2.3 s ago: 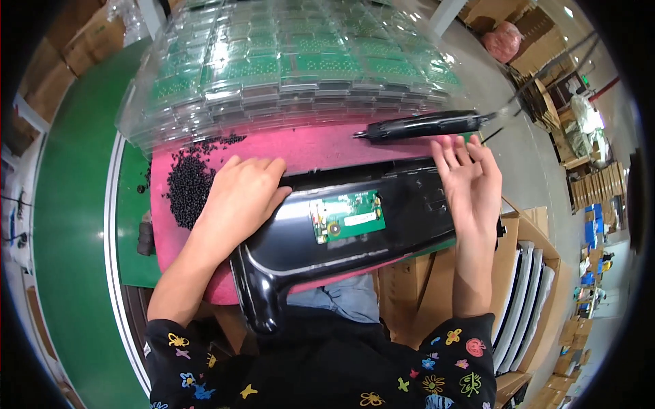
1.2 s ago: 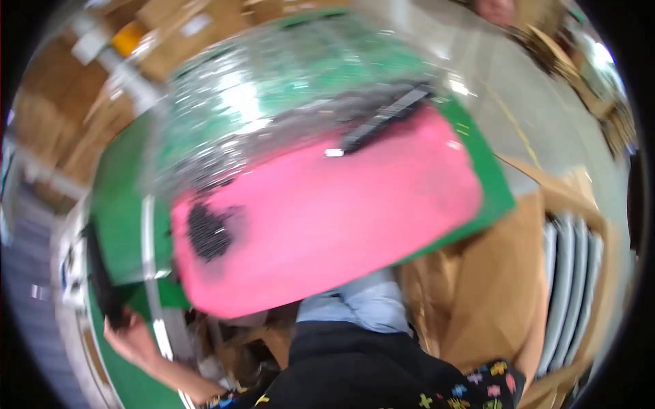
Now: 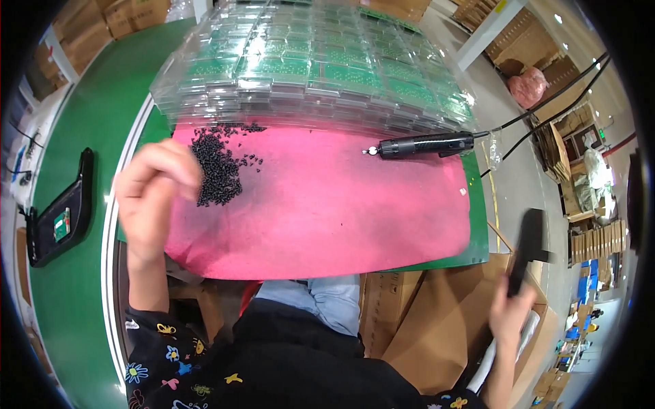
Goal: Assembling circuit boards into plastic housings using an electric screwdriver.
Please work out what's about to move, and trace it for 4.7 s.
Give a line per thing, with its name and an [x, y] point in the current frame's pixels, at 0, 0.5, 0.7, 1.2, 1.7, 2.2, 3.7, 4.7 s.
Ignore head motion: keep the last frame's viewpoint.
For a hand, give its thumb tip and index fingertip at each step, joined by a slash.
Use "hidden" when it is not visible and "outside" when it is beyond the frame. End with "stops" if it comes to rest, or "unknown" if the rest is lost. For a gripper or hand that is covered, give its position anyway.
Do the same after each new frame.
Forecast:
black plastic housing: [528, 251] [394, 270] [377, 240] [345, 229] stops
green circuit board: hidden hidden hidden hidden [278, 3] [276, 34] [338, 211] [335, 212]
left hand: [177, 178]/[186, 181] [353, 210]/[357, 187] [329, 197]/[320, 184] [316, 174]/[304, 161] [319, 174]/[307, 162] [274, 110]/[246, 75] [297, 235]/[314, 190] [297, 235]/[317, 191]
right hand: [503, 278]/[506, 280] [339, 304]/[343, 300] [293, 279]/[319, 267] [297, 17]/[299, 3] [283, 12]/outside [314, 44]/[301, 24] [371, 236]/[372, 194] [371, 238]/[369, 198]

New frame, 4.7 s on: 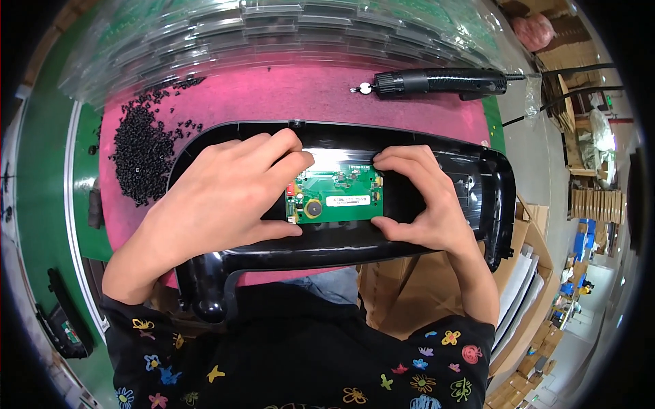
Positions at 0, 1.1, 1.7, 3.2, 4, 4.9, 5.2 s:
black electric screwdriver: [438, 83] [438, 83] [438, 83] [498, 284] [479, 314] [490, 280] [498, 253]
small black screws: hidden hidden hidden [286, 176] [302, 221] [310, 197] [319, 189]
left hand: [282, 224]/[305, 162] [286, 222]/[302, 162] [250, 107]/[248, 83] [281, 188]/[292, 173] [287, 230]/[295, 214] [288, 204]/[306, 197] [287, 185]/[299, 174]
right hand: [383, 216]/[382, 166] [385, 214]/[381, 164] [484, 126]/[500, 88] unknown

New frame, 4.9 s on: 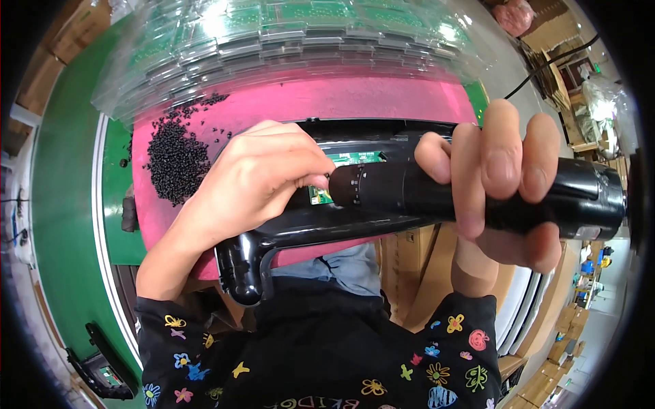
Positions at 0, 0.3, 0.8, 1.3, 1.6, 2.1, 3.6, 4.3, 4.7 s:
black electric screwdriver: [471, 194] [463, 168] [477, 142] [467, 132] [452, 126] [457, 122] [393, 123] [357, 97] [408, 119]
left hand: [310, 185]/[324, 175] [308, 170]/[318, 156] [312, 139]/[304, 141] [322, 189]/[318, 180] [317, 187]/[312, 179] [318, 183]/[312, 178] [319, 138]/[291, 147] [306, 150]/[303, 140] [310, 170]/[302, 158]
right hand: [543, 271]/[541, 195] [557, 201]/[536, 140] [511, 136]/[499, 90] [468, 122]/[467, 92] [463, 121]/[455, 91] [450, 110]/[446, 84] [391, 111]/[384, 79] [346, 113]/[338, 82] [368, 113]/[364, 98]

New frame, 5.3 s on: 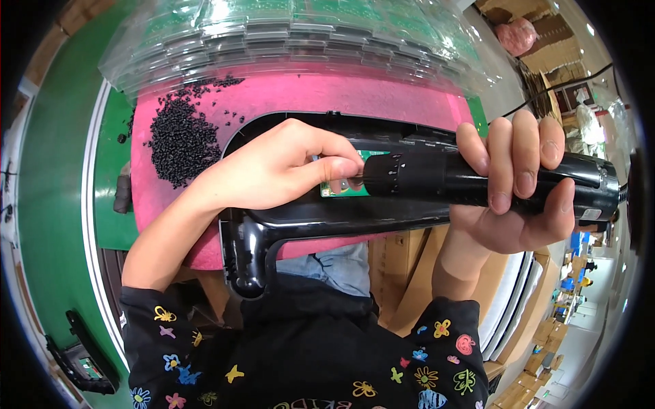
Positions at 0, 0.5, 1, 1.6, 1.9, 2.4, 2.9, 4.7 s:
black electric screwdriver: [486, 181] [502, 186] [492, 165] [489, 202] [487, 199] [464, 182] [454, 168] [440, 87]
left hand: [348, 179]/[352, 175] [334, 126]/[325, 130] [338, 148]/[306, 153] [339, 183]/[335, 172] [341, 185]/[340, 169] [337, 166]/[338, 156] [277, 55]/[284, 46] [314, 136]/[316, 117]
right hand: [571, 198]/[554, 159] [506, 184]/[497, 153] [471, 161]/[468, 138] [548, 221]/[535, 186] [567, 230]/[551, 186] [468, 181]/[454, 146] [409, 187]/[398, 140] unknown

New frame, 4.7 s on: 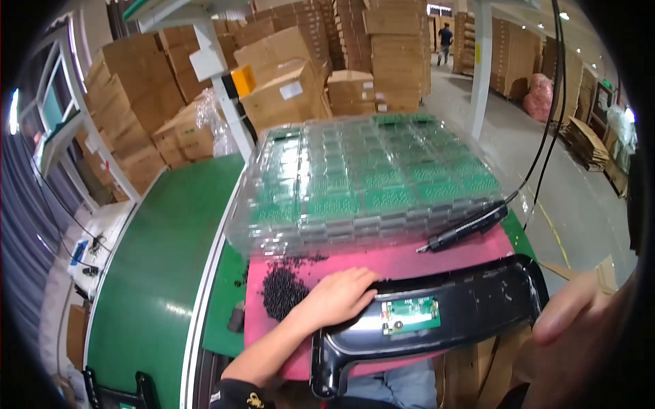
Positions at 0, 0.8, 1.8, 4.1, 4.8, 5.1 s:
black plastic housing: [414, 317] [421, 324] [134, 291] hidden hidden hidden
green circuit board: [410, 315] [396, 331] hidden hidden hidden hidden
left hand: [374, 293]/[375, 279] [349, 321]/[346, 309] [124, 288]/[131, 290] unknown
right hand: [504, 352]/[561, 345] [528, 356]/[557, 372] [441, 298]/[455, 270] [541, 356]/[543, 345] [537, 360]/[538, 363] [561, 350]/[559, 362]

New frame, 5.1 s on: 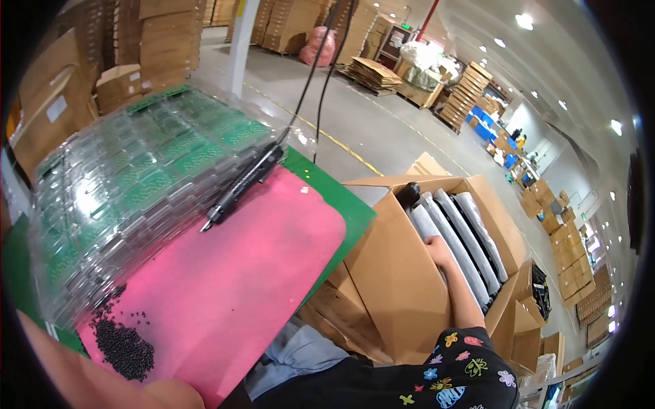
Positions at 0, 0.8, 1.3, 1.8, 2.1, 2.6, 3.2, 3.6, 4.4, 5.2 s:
black plastic housing: [418, 210] [267, 274] [231, 298] [231, 302] [227, 292] [227, 298] [224, 303] stops
green circuit board: hidden hidden hidden hidden hidden [146, 109] [130, 99] [167, 235] [226, 292] [228, 296]
right hand: [413, 241]/[419, 250] [281, 316]/[290, 300] [145, 132]/[148, 128] [159, 118]/[161, 110] [147, 113]/[147, 108] [149, 113]/[149, 110] [141, 93]/[137, 85] [171, 211]/[160, 208] [254, 262]/[243, 254] [264, 291]/[240, 262]

